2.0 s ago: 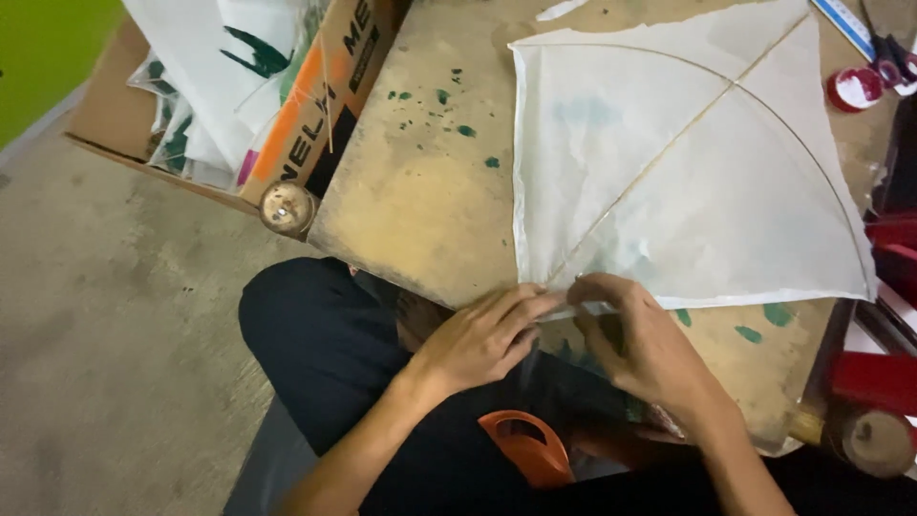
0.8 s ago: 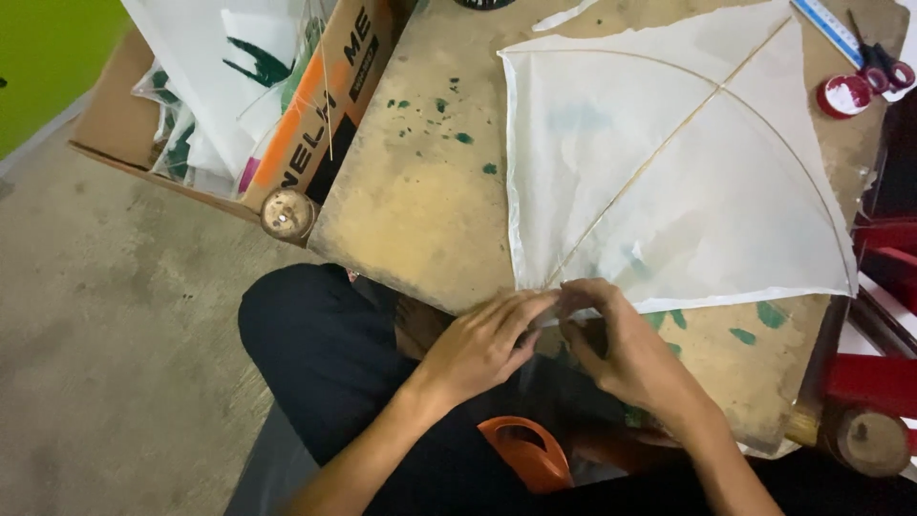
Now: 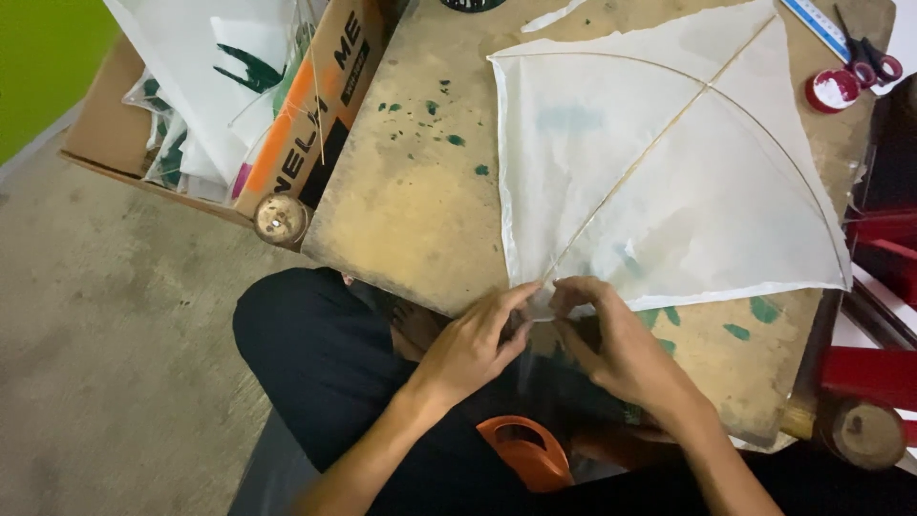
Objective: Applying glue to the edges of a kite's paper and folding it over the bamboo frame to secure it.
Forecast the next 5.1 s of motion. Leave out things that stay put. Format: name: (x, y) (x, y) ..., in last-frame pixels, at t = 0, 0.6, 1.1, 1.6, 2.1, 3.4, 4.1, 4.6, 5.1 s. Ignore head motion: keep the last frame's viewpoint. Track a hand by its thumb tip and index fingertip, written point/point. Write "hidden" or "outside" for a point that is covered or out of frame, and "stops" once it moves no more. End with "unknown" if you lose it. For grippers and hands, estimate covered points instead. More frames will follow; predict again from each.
white paper kite with bamboo frame: (659, 163) (656, 157) (653, 159) (667, 162) (665, 167) (678, 240) (676, 214) (676, 212) (673, 206)
left hand: (531, 327)/(541, 281) (524, 318)/(532, 272) (522, 318)/(541, 282) (525, 314)/(549, 294) (584, 339)/(607, 319) (547, 328)/(571, 314) (572, 349)/(612, 335) (514, 312)/(551, 298) (528, 300)/(595, 295)
right hand: (561, 332)/(558, 285) (564, 319)/(567, 269) (582, 305)/(589, 249) (612, 308)/(622, 250) (649, 296)/(670, 255) (786, 430)/(836, 406) (684, 404)/(704, 363) (710, 422)/(732, 379) (709, 375)/(730, 340)

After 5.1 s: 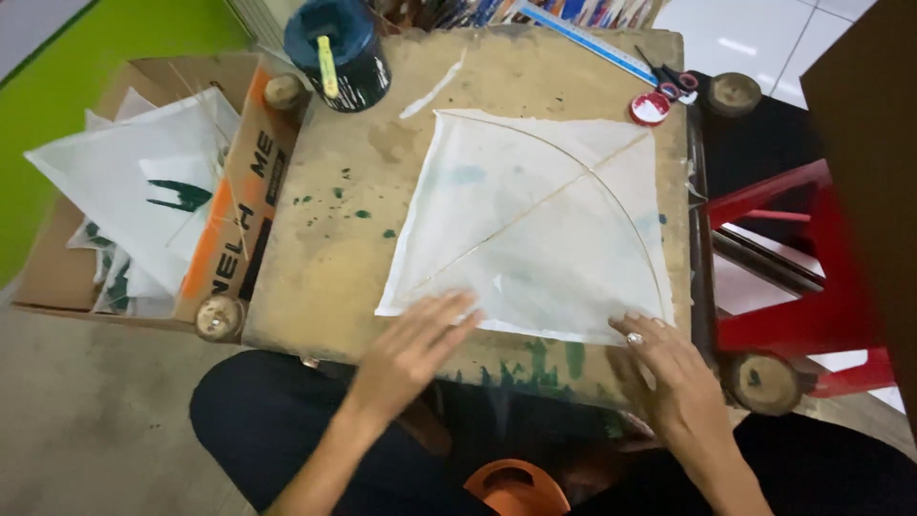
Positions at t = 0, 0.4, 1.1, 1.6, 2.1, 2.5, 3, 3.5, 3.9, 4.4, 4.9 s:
white paper kite with bamboo frame: (533, 226) (527, 232) (534, 255) (530, 260) (537, 247) (551, 251) (554, 254) (555, 255) (558, 257) (558, 262) (551, 259)
left hand: (439, 334)/(481, 314) (461, 330)/(510, 302) (644, 271)/(672, 205) (652, 249)/(650, 169) (655, 273)/(665, 184) (678, 272)/(686, 196) (685, 287)/(692, 198) (681, 284)/(685, 202) (682, 285)/(686, 195) (679, 225)/(683, 175) (658, 247)/(651, 204)
right hand: (612, 362)/(615, 326) (597, 356)/(579, 319) (643, 355)/(668, 292) (653, 364)/(663, 316) (664, 409)/(716, 369) (675, 413)/(704, 376) (674, 415)/(718, 375) (678, 413)/(712, 372) (706, 389)/(748, 329) (694, 140)/(737, 74) (637, 123)/(688, 44)

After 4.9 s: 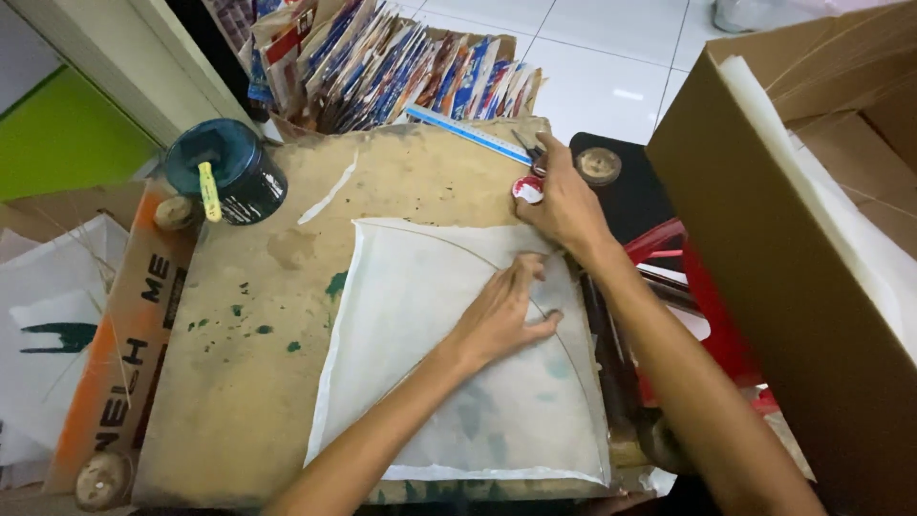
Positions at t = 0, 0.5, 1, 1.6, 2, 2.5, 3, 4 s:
red lid with white glue: (529, 191) (562, 341) (541, 358) (541, 350) stops
left hand: (558, 318)/(543, 279) (520, 301)/(531, 273) (544, 337)/(553, 291) (535, 370)/(549, 306) (533, 370)/(550, 308) (565, 276)/(566, 249) (572, 288)/(556, 236) (573, 280)/(562, 230)
right hand: (517, 205)/(542, 135) (555, 368)/(604, 304) (546, 381)/(568, 328) (557, 373)/(545, 350) (556, 372)/(544, 355) (606, 270)/(594, 250) (600, 259)/(577, 237) (599, 264)/(574, 243)

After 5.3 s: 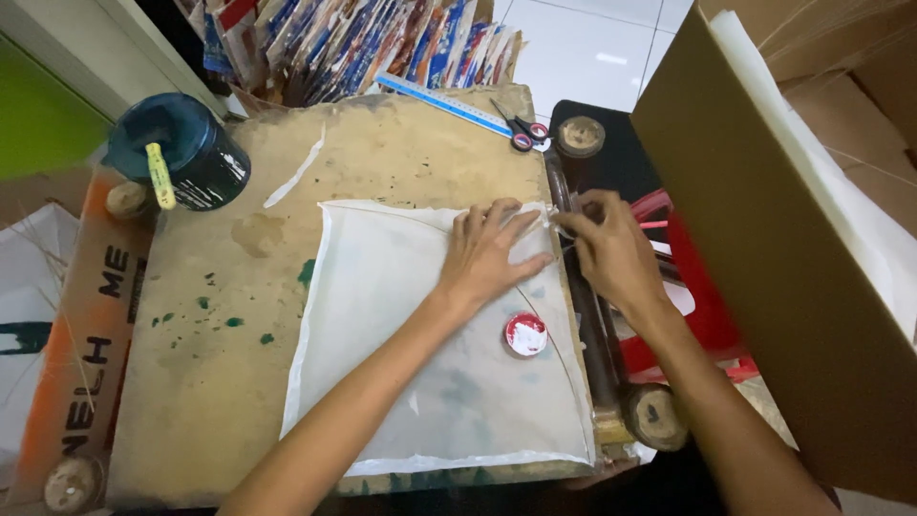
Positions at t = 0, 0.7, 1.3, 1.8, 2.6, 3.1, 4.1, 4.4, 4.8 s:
left hand: (549, 261)/(535, 217) (545, 261)/(535, 218) (547, 262)/(535, 219) (547, 260)/(534, 215) (551, 266)/(528, 232) (548, 289)/(530, 234) (541, 304)/(532, 253) (537, 305)/(535, 255) (541, 303)/(541, 268)
right hand: (580, 241)/(557, 223) (569, 245)/(551, 241) (549, 328)/(545, 337) (556, 327)/(525, 325) (583, 250)/(561, 231) (581, 256)/(556, 240) (567, 330)/(538, 340) (589, 314)/(552, 302) (584, 274)/(557, 256)

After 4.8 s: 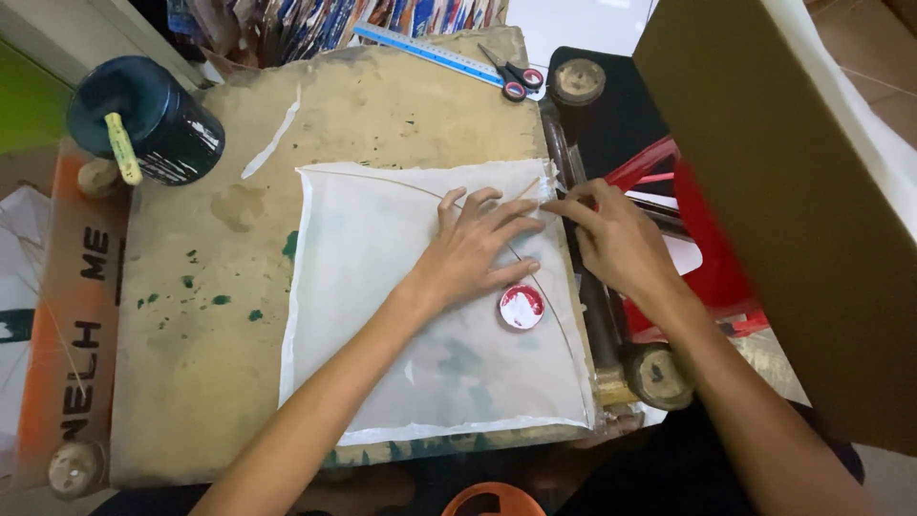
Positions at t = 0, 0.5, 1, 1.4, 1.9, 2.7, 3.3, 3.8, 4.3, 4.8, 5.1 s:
left hand: (537, 264)/(536, 228) (535, 266)/(534, 227) (535, 268)/(537, 231) (535, 268)/(536, 233) (536, 269)/(539, 234) (534, 268)/(538, 231) (535, 266)/(534, 230) (537, 275)/(537, 229) (534, 285)/(534, 232) stops
right hand: (582, 231)/(553, 214) (578, 228)/(549, 208) (578, 228)/(554, 223) (588, 225)/(561, 211) (590, 232)/(566, 224) (588, 242)/(566, 248) (582, 207)/(550, 191) (574, 306)/(550, 315) (601, 269)/(565, 261) (586, 241)/(560, 233) (590, 255)/(560, 245)

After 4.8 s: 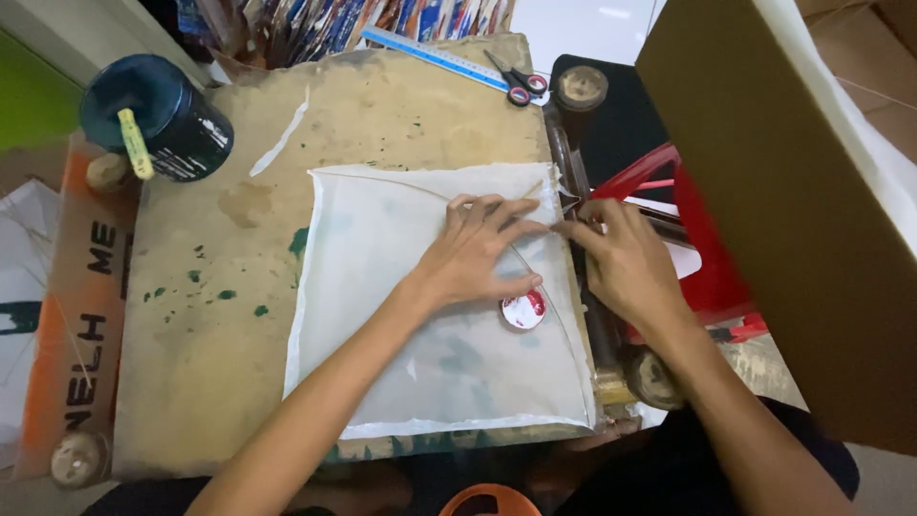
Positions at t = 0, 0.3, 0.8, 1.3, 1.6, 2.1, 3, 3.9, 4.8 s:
left hand: (537, 284)/(537, 234) (537, 286)/(542, 233) (538, 281)/(540, 226) (536, 279)/(544, 231) (539, 279)/(550, 243) (538, 274)/(546, 258) (533, 276)/(544, 260) (530, 283)/(544, 255) (527, 284)/(552, 265)
right hand: (589, 242)/(564, 235) (592, 256)/(563, 246) (577, 302)/(547, 301) (569, 310)/(536, 313) (607, 292)/(568, 269) (600, 272)/(570, 257) (599, 288)/(568, 281) (582, 300)/(553, 305) (607, 300)/(576, 291)

